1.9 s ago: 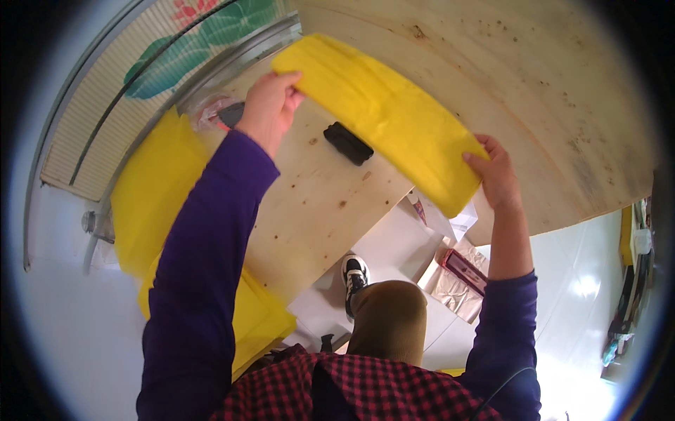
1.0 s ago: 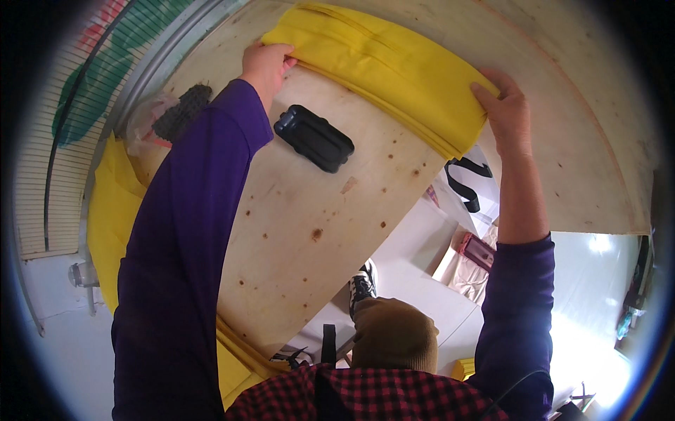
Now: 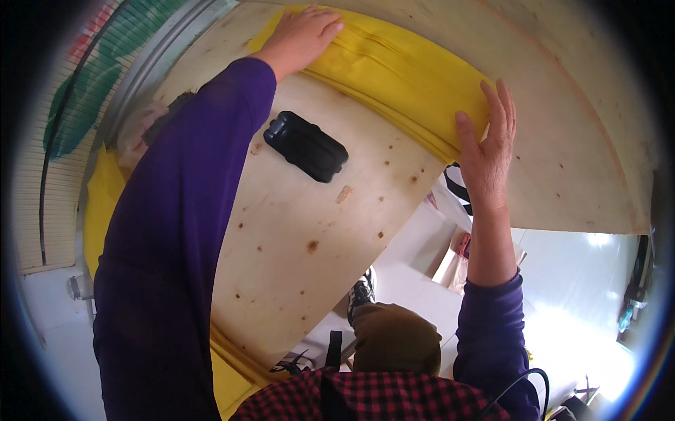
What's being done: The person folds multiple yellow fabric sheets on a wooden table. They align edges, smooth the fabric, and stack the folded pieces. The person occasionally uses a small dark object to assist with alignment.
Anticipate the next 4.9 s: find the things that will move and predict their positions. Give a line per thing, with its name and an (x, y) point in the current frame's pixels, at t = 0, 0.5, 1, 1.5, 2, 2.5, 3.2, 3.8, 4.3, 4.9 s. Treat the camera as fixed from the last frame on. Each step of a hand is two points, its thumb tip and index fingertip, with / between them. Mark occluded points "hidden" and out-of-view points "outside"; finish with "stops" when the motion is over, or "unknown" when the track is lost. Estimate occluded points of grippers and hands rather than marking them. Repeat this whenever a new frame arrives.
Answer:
folded yellow fabric strip: (384, 63) (382, 61) (376, 58) (372, 53) (372, 54) (375, 58) (387, 74) (368, 57) stops
small black block: (306, 146) (306, 146) (306, 146) (306, 146) (306, 146) (306, 146) (306, 146) (306, 146) (306, 146) (323, 134)
left hand: (336, 28)/(334, 10) (334, 46)/(334, 27) (334, 40)/(335, 22) (308, 63)/(335, 29) (295, 58)/(335, 39) (355, 51)/(358, 23) (349, 55)/(350, 31) (293, 32)/(305, 0) (147, 413)/(117, 364) outside/(165, 418)
right hand: (463, 113)/(484, 86) (403, 87)/(434, 41) (381, 76)/(415, 41) (382, 77)/(419, 43) (384, 73)/(424, 42) (382, 78)/(421, 44) (420, 106)/(461, 73) (416, 105)/(455, 74) (400, 102)/(430, 64) (342, 129)/(347, 124)

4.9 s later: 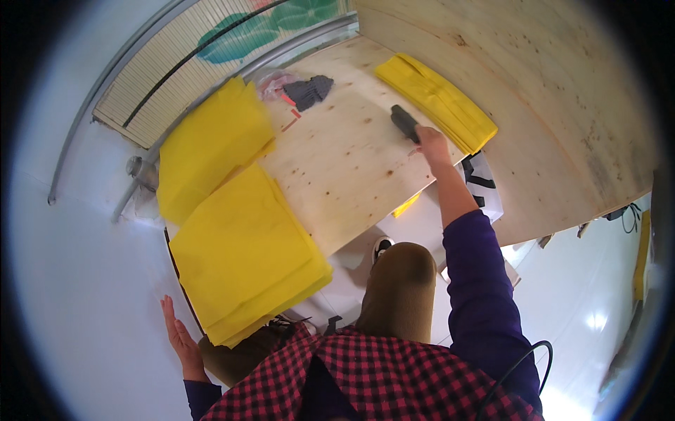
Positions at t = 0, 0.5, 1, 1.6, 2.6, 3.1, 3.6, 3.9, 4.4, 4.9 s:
small black block: (407, 124) (427, 138) stops
left hand: (175, 319)/(169, 298) (182, 333)/(176, 315) (202, 347)/(193, 337) (221, 340)/(205, 330) (225, 346)/(216, 336) (206, 348)/(196, 337) (203, 295)/(198, 277) (212, 238)/(208, 219) (231, 227)/(222, 211) (226, 227)/(220, 210)
right hand: (414, 129)/(416, 130) (459, 144)/(453, 154) (411, 245)/(414, 232) (395, 271)/(422, 238) outside unknown

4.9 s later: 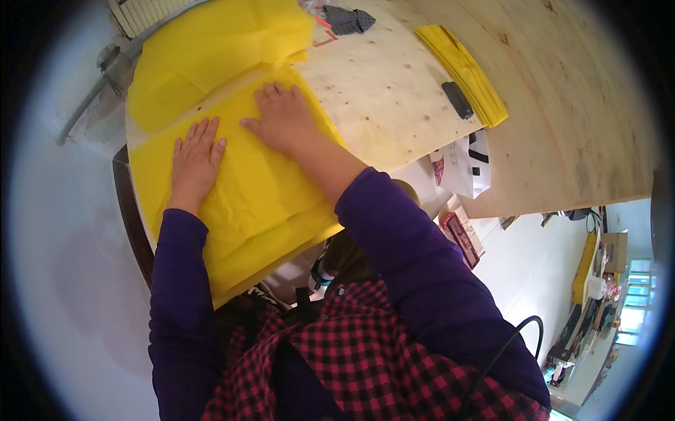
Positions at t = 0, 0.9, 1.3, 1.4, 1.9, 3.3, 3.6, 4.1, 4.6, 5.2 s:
wide yellow fabric sheet: (245, 174) (245, 174) (245, 174) (245, 174) (245, 174) (225, 163) (220, 170) (218, 177) stops
left hand: (220, 141)/(213, 119) (185, 145)/(182, 121) (174, 165)/(167, 143) (171, 172)/(163, 148) (139, 274)/(124, 255) (172, 212)/(171, 204) (186, 231)/(180, 212) (216, 252)/(212, 231) (199, 233)/(199, 222) (192, 246)/(188, 229)
right hand: (246, 121)/(263, 88) (251, 116)/(274, 88) (256, 113)/(279, 84) (258, 113)/(279, 84) (358, 89)/(356, 99) (296, 127)/(296, 115) (294, 152)/(287, 132) (262, 226)/(240, 210) (259, 212)/(243, 204) (256, 210)/(247, 207)

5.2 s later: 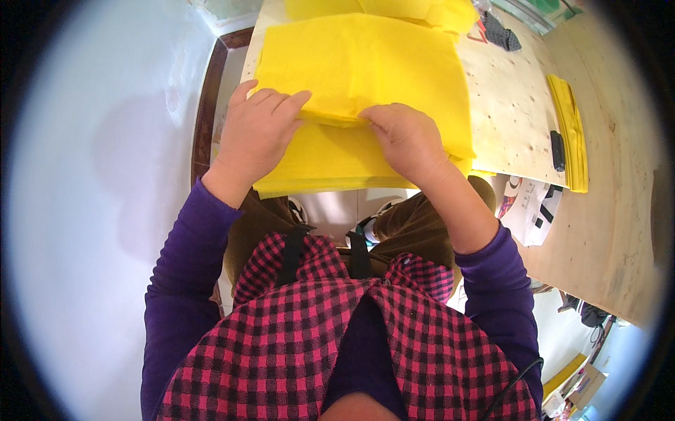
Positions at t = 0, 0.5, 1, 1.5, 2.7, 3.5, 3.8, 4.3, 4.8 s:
wide yellow fabric sheet: (361, 74) (360, 78) (366, 78) (361, 76) (364, 87) (360, 88) (404, 79) (359, 84) (360, 84)
left hand: (294, 121)/(303, 102) (283, 133)/(292, 125) (318, 92)/(320, 92) (295, 107)/(301, 102) (249, 77)/(270, 73) (275, 58)/(288, 60) (381, 72)/(383, 61) (265, 61)/(275, 61) (269, 59)/(282, 53)
right hand: (375, 125)/(367, 119) (371, 143)/(361, 130) (366, 139)/(364, 125) (351, 91)/(357, 65) (344, 94)/(360, 65) (338, 98)/(353, 66) (344, 102)/(350, 76) (351, 95)/(351, 75) (347, 98)/(349, 74)

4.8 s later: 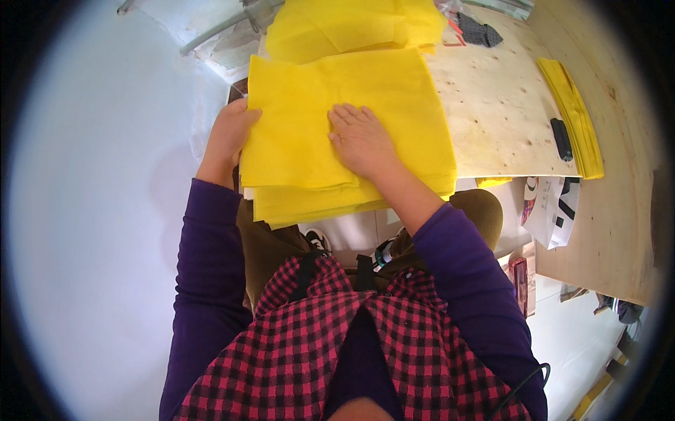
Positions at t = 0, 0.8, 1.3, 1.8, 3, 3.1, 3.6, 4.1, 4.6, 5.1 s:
left hand: (258, 112)/(270, 104) (255, 135)/(248, 125) (263, 118)/(259, 112) (262, 142)/(260, 131) (268, 185)/(267, 165) (267, 185)/(265, 166) (267, 186)/(264, 162) (269, 192)/(274, 184) stops
right hand: (333, 134)/(333, 111) (343, 117)/(349, 90) (431, 120)/(447, 106) (438, 121)/(436, 111) (354, 178)/(345, 154) (350, 177)/(340, 154) (355, 159)/(346, 150) (354, 185)/(346, 172) (364, 186)/(359, 171) (364, 186)/(358, 172)

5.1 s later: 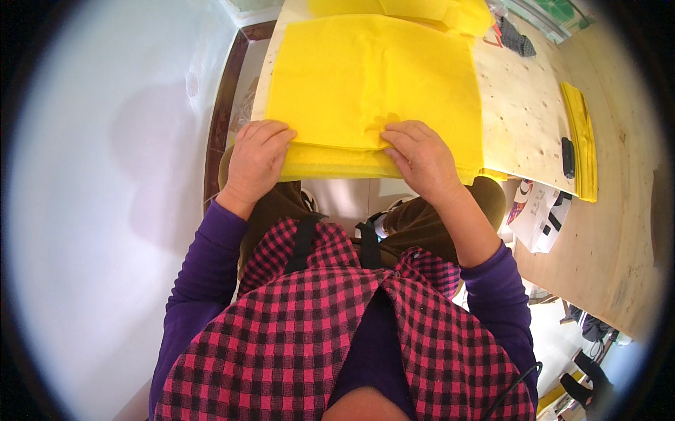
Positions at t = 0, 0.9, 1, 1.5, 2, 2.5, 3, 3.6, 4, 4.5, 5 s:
wide yellow fabric sheet: (376, 83) (374, 86) (376, 85) (381, 86) (378, 85) (377, 98) (381, 102) (372, 93) (376, 93) (377, 101) (382, 106)
left hand: (282, 145)/(290, 131) (346, 87)/(354, 77) (357, 72)/(362, 64) (322, 58)/(328, 48) (367, 58)/(374, 41) (379, 56)/(374, 41) (364, 50)/(357, 33) (286, 32)/(276, 28) (404, 27)/(404, 32) (375, 45)/(365, 33) (335, 40)/(320, 40)
right hand: (391, 151)/(389, 136) (440, 99)/(440, 89) (441, 80)/(442, 71) (445, 65)/(451, 54) (394, 50)/(395, 34) (394, 47)/(407, 37) (434, 53)/(446, 52) (438, 49)/(449, 48) (377, 61)/(376, 46) (421, 58)/(438, 46) (442, 58)/(452, 53)

